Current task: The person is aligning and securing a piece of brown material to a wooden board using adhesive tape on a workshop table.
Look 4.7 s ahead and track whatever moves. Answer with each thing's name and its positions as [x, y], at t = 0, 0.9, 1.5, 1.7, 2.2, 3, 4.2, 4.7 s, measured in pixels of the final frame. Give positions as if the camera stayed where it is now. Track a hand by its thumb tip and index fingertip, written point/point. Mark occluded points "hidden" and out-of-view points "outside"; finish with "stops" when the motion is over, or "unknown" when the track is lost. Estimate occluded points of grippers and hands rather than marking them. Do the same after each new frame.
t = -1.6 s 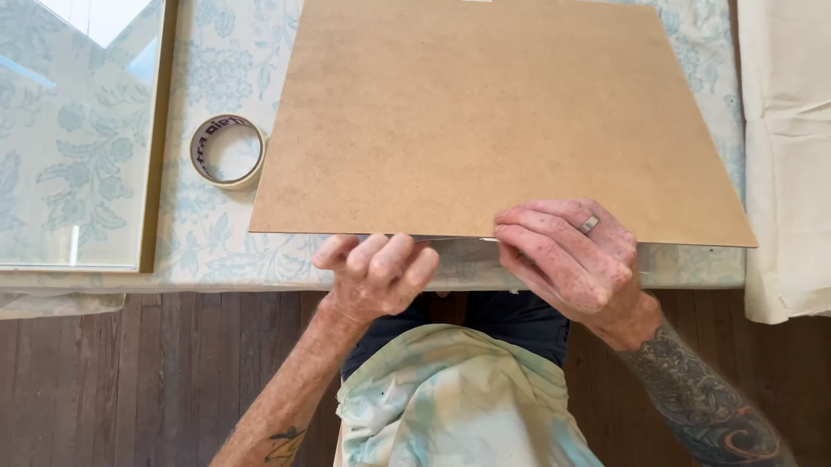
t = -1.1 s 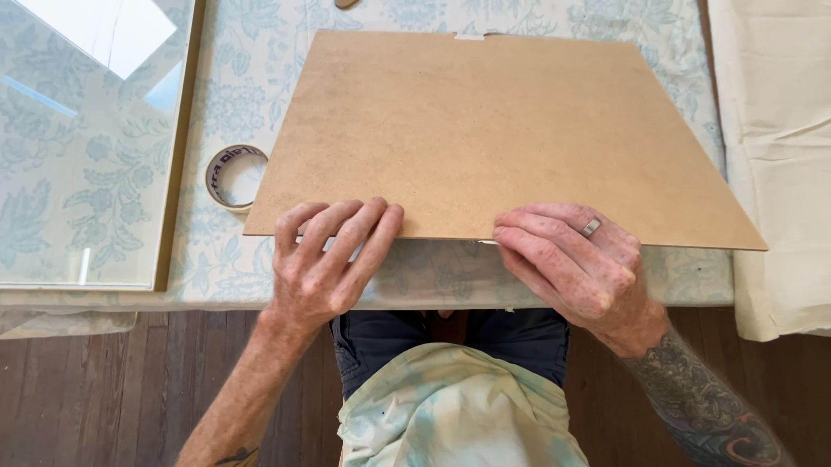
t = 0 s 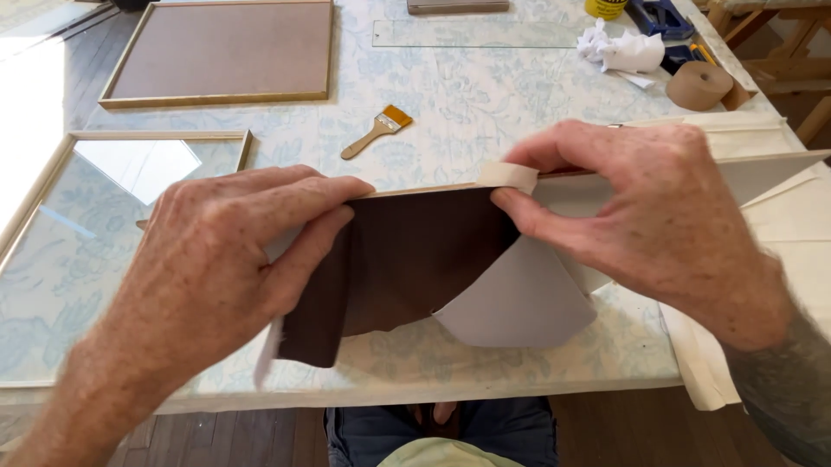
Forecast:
wooden backing board: [552, 214] [573, 231] [464, 224] [461, 221] [459, 219] [455, 216] [482, 199] [511, 197]
brown fabric with grey backing: [415, 259] [422, 257] [452, 250] [453, 246] [454, 242] [449, 241] [435, 255] [446, 253]
piece of masking tape: [508, 175] [489, 153] [494, 142] [488, 136] [490, 137] [483, 134] [447, 179] [453, 190]
left hand: [345, 211]/[367, 184] [325, 182]/[348, 152] [476, 184]/[418, 187] [446, 171]/[416, 169] [434, 164]/[444, 160] [430, 154]/[445, 152] [430, 153]/[443, 149] [430, 158]/[446, 157]
right hand: [504, 203]/[511, 166] [519, 176]/[495, 139] [517, 163]/[494, 122] [519, 156]/[490, 120] [516, 155]/[495, 145] [507, 145]/[485, 155] [438, 209]/[517, 182] [518, 240]/[537, 220]

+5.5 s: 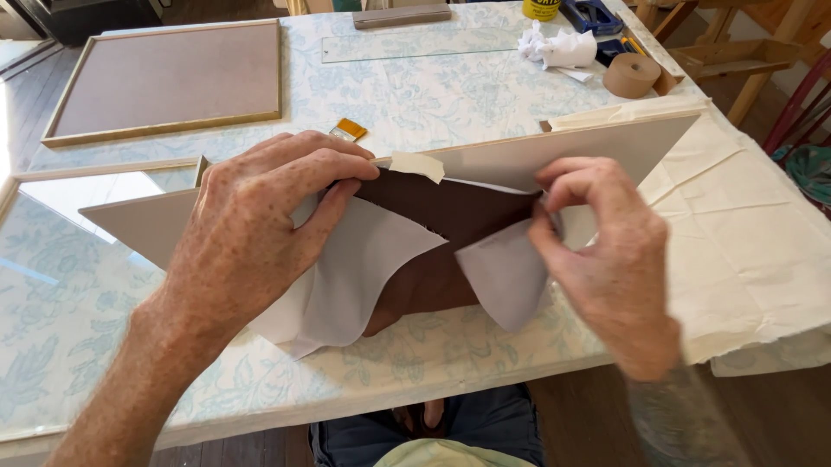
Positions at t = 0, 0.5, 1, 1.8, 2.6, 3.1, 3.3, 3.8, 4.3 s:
wooden backing board: [467, 169] [425, 210] [403, 215] [402, 216] [413, 220] [416, 222] [416, 222] [410, 222] [412, 215]
brown fabric with grey backing: [428, 253] [445, 237] [418, 233] [401, 238] [397, 249] [389, 250] [390, 250] [405, 245] [409, 240]
piece of masking tape: [417, 166] [409, 148] [407, 138] [415, 131] [421, 146] [424, 142] [421, 145] [425, 138] [422, 132]
left hand: [357, 181]/[375, 172] [351, 183]/[369, 178] [340, 172]/[375, 168] [333, 178]/[366, 167] [296, 228]/[310, 199] [320, 178]/[298, 186] [313, 181]/[320, 177] [418, 164]/[353, 177] [405, 151]/[352, 175]
right hand: [541, 209]/[550, 202] [601, 158]/[573, 158] [537, 130]/[523, 152] [473, 141]/[453, 152] [480, 146]/[452, 157] [483, 154]/[454, 163] [486, 151]/[453, 164] [486, 149]/[455, 159] [428, 150]/[463, 152]

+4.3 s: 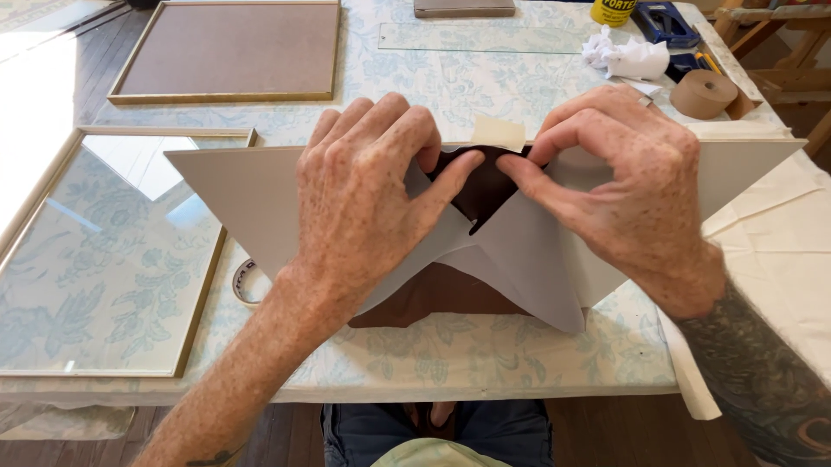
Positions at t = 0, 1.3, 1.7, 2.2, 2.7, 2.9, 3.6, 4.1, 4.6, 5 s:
piece of masking tape: [499, 132] [485, 131] [486, 136] [478, 140] [498, 145] [498, 144] [503, 146] [506, 143] [507, 145] [513, 142]
left hand: [479, 151]/[420, 170] [460, 143]/[452, 144] [460, 143]/[451, 148] [462, 144]/[452, 150] [462, 142]/[455, 150] [464, 143]/[454, 149] [463, 144]/[457, 149] [462, 142]/[454, 152] stops
right hand: [500, 152]/[539, 159] [508, 140]/[496, 133] [508, 132]/[496, 128] [488, 140]/[483, 132] [497, 128]/[492, 128] [498, 128]/[493, 128] [503, 130]/[499, 132] [508, 126]/[508, 130] [512, 130]/[509, 133] [521, 127]/[521, 132]

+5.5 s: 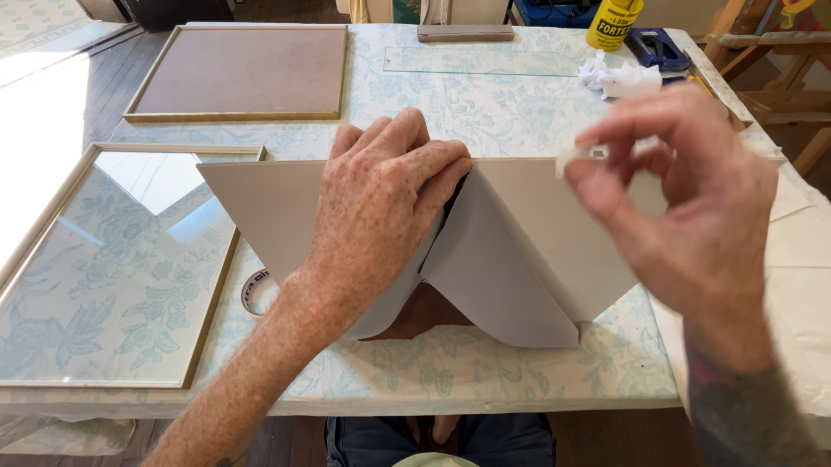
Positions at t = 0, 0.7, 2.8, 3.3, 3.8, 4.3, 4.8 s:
wooden backing board: [478, 233] [489, 233] [450, 210] [505, 217] stops
brown fabric with grey backing: [457, 262] [454, 271] [382, 256] [461, 257] [461, 255] [506, 251] [519, 251]
piece of masking tape: [569, 161] [483, 303] hidden hidden [649, 353] stops
left hand: [468, 158]/[458, 166] [466, 158]/[457, 166] [365, 142]/[363, 136] [455, 148]/[451, 138] [466, 148]/[461, 141] [463, 153]/[462, 142] [465, 161]/[466, 148]
right hand: [580, 152]/[595, 144] [439, 319]/[472, 303] [660, 363]/[654, 350] [553, 345]/[575, 350] [553, 273]/[583, 264] [661, 231]/[621, 227] [646, 198]/[681, 199]

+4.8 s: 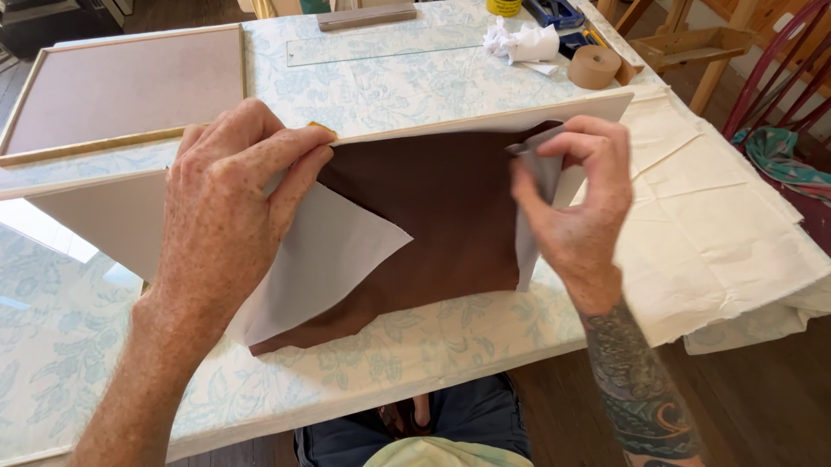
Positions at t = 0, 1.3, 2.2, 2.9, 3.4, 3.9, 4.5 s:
wooden backing board: [390, 201] [383, 213] [371, 189] [377, 214] [380, 213] [367, 202] [341, 141]
brown fabric with grey backing: [409, 233] [422, 226] [418, 249] [380, 226] [381, 219] [368, 208] [343, 157]
left hand: [329, 151]/[329, 137] [327, 155]/[327, 139] [238, 251]/[250, 226] [98, 140]/[91, 134] [86, 130]/[73, 130] [60, 123]/[52, 147] [48, 120]/[54, 140]
right hand: [524, 157]/[550, 153] [608, 110]/[604, 115] [617, 116]/[620, 125] [638, 117]/[637, 124] [642, 117]/[641, 87] [617, 87]/[617, 83] [590, 65]/[593, 72]

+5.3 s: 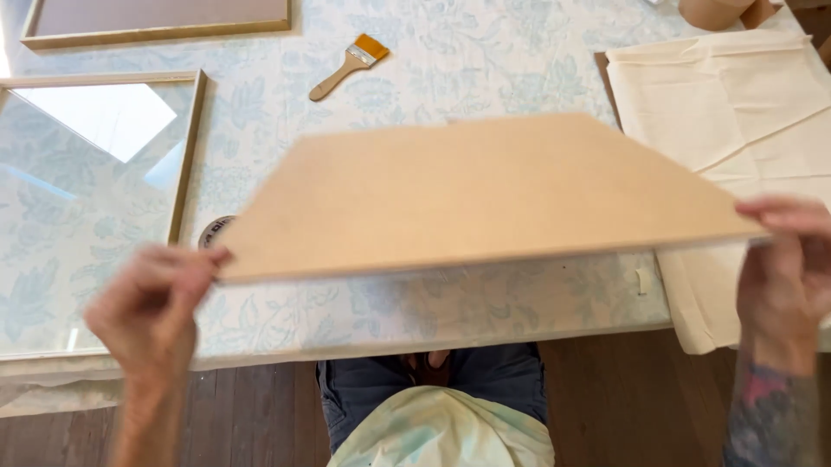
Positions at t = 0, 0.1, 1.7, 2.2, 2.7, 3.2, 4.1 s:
wooden backing board: [461, 192] [463, 232] [420, 276] [444, 266] [446, 274] stops
brown fabric with grey backing: [480, 262] [495, 320] [458, 154] [459, 155] [585, 319] [584, 295] [589, 303]
left hand: [202, 263]/[200, 274] [233, 333]/[232, 332] [333, 269]/[322, 262] [533, 178]/[538, 155] [536, 169]/[541, 158] [548, 165]/[560, 159] [554, 159]/[580, 161]
right hand: [774, 220]/[772, 228] [757, 288]/[755, 285] [607, 344]/[585, 337] [591, 359]/[582, 347] [577, 364]/[572, 352] [583, 366]/[575, 348] [584, 372]/[598, 382]

